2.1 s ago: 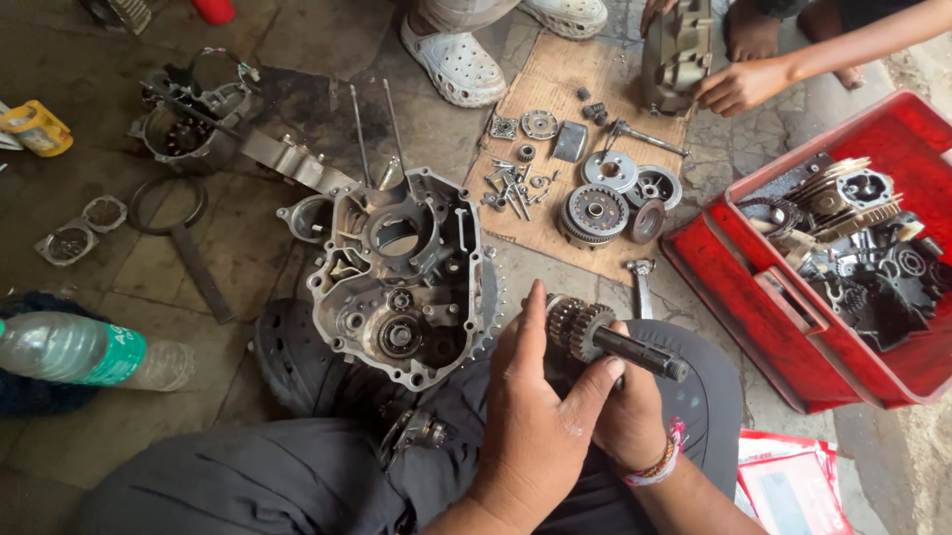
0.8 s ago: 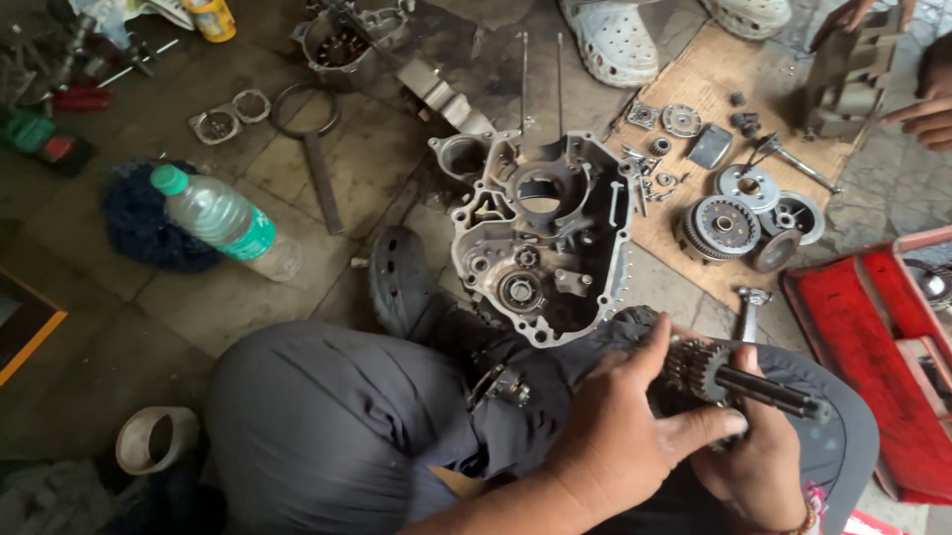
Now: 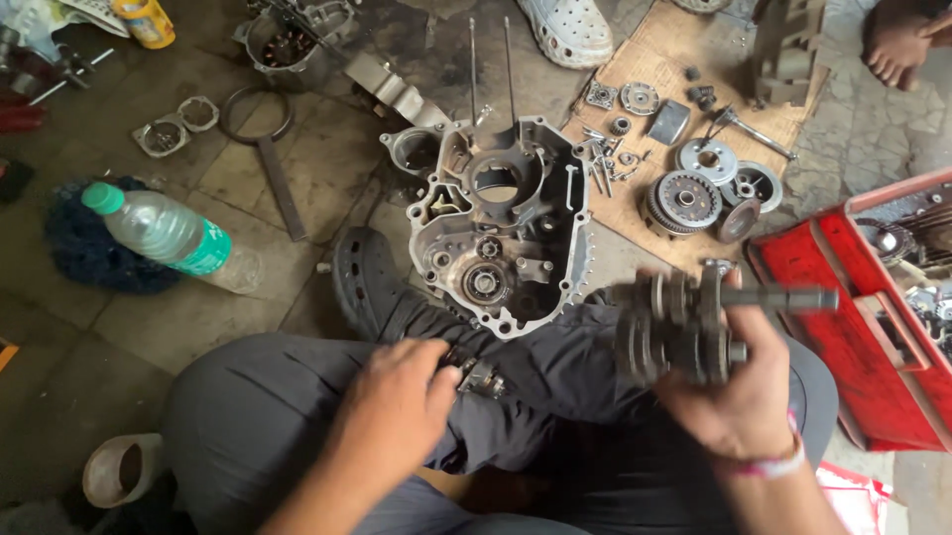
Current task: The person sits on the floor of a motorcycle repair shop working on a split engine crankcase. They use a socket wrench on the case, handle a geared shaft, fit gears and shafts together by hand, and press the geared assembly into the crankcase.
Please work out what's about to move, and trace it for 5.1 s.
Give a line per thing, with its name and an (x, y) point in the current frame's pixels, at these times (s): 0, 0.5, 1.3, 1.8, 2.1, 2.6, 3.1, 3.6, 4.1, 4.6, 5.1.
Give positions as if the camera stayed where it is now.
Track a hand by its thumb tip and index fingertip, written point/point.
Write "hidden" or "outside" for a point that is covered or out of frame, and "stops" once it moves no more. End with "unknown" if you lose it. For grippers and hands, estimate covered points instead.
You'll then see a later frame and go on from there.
transmission gear shaft assembly: (687, 324) (652, 280) (646, 284) (642, 291) (606, 254) (547, 168) (546, 176) (551, 175) (545, 181) (547, 183) (548, 191)
gear shift drum with forks: (474, 376) (490, 380) (484, 420) (406, 321) (416, 261) (446, 133) (477, 164) (492, 184) (488, 180) (498, 176) (503, 197)
left hand: (453, 369)/(440, 346) (477, 388)/(473, 349) (486, 440)/(476, 384) (425, 344)/(424, 302) (455, 283)/(426, 233) (477, 157)/(454, 104) (496, 178)/(469, 127) (507, 201)/(485, 143) (504, 202)/(491, 147) (508, 195)/(494, 143) (527, 240)/(513, 143)
right hand: (736, 282)/(684, 273) (696, 229)/(636, 233) (689, 237)/(631, 238) (690, 242)/(635, 245) (653, 206)/(625, 198) (577, 135)/(547, 123) (572, 141)/(536, 133) (583, 133)/(548, 135) (570, 136)/(530, 143) (570, 145)/(532, 147) (573, 155)/(533, 155)

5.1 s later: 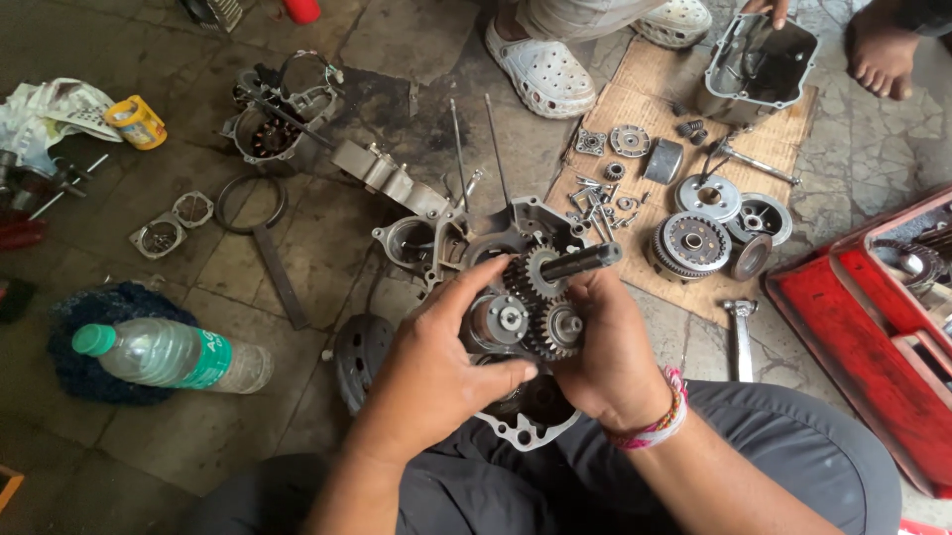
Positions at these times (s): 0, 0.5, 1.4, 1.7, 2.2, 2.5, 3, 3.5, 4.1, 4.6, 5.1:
transmission gear shaft assembly: (547, 300) (532, 302) (526, 325) (509, 338) (495, 351) (492, 355) (490, 349) (496, 346) (498, 346) (500, 342) (498, 338)
gear shift drum with forks: (498, 321) (467, 323) (469, 322) (454, 328) (447, 339) (447, 341) (445, 339) (448, 332) stops
left hand: (531, 372)/(503, 260) (518, 359)/(494, 261) (471, 360)/(461, 284) (476, 363)/(454, 304) (465, 375)/(449, 314) (461, 378)/(450, 316) (461, 375)/(453, 314) (463, 374)/(457, 314) (467, 368)/(451, 305) (469, 373)/(460, 305) (466, 361)/(450, 287)
right hand: (572, 260)/(527, 261) (550, 294)/(526, 284) (532, 305)/(508, 298) (518, 318)/(500, 305) (499, 334)/(496, 313) (496, 343)/(496, 313) (498, 335)/(495, 314) (501, 325)/(498, 320) (502, 331)/(496, 312) (505, 325)/(498, 309) (502, 321)/(496, 300)

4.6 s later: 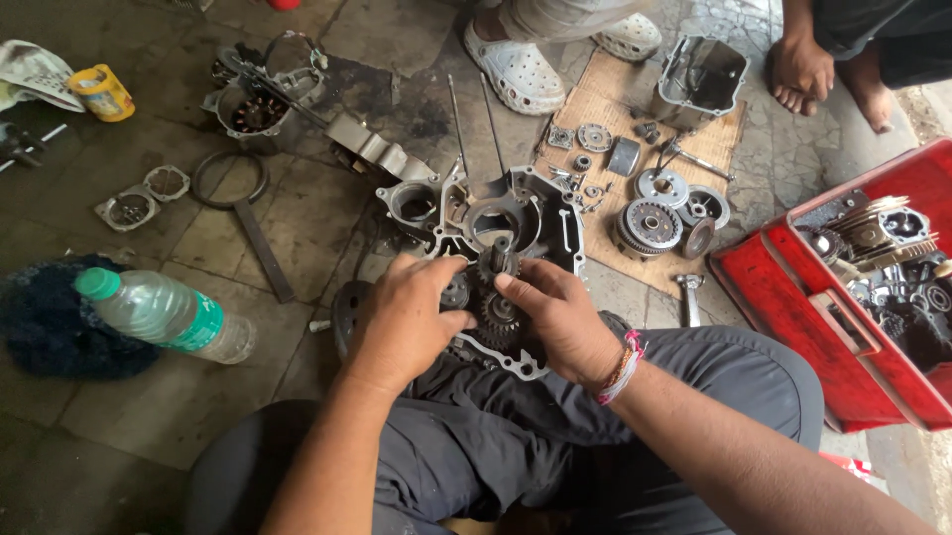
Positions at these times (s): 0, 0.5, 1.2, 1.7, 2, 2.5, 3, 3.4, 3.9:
transmission gear shaft assembly: (498, 294) (495, 293) (495, 292) (489, 297) (489, 296) (491, 294) (497, 299) (487, 311) (491, 302)
left hand: (471, 323)/(462, 261) (466, 314)/(453, 245) (464, 310)/(451, 247) (460, 311)/(448, 251) (460, 311)/(447, 250) (457, 308)/(444, 246) (473, 320)/(434, 231) (494, 307)/(421, 233) (456, 281)/(394, 251)
right hand: (504, 278)/(493, 269) (499, 276)/(489, 263) (500, 275)/(486, 273) (494, 278)/(485, 274) (491, 279)/(481, 267) (491, 278)/(501, 300) (511, 277)/(520, 271) (491, 264)/(480, 241) (520, 267)/(519, 227)

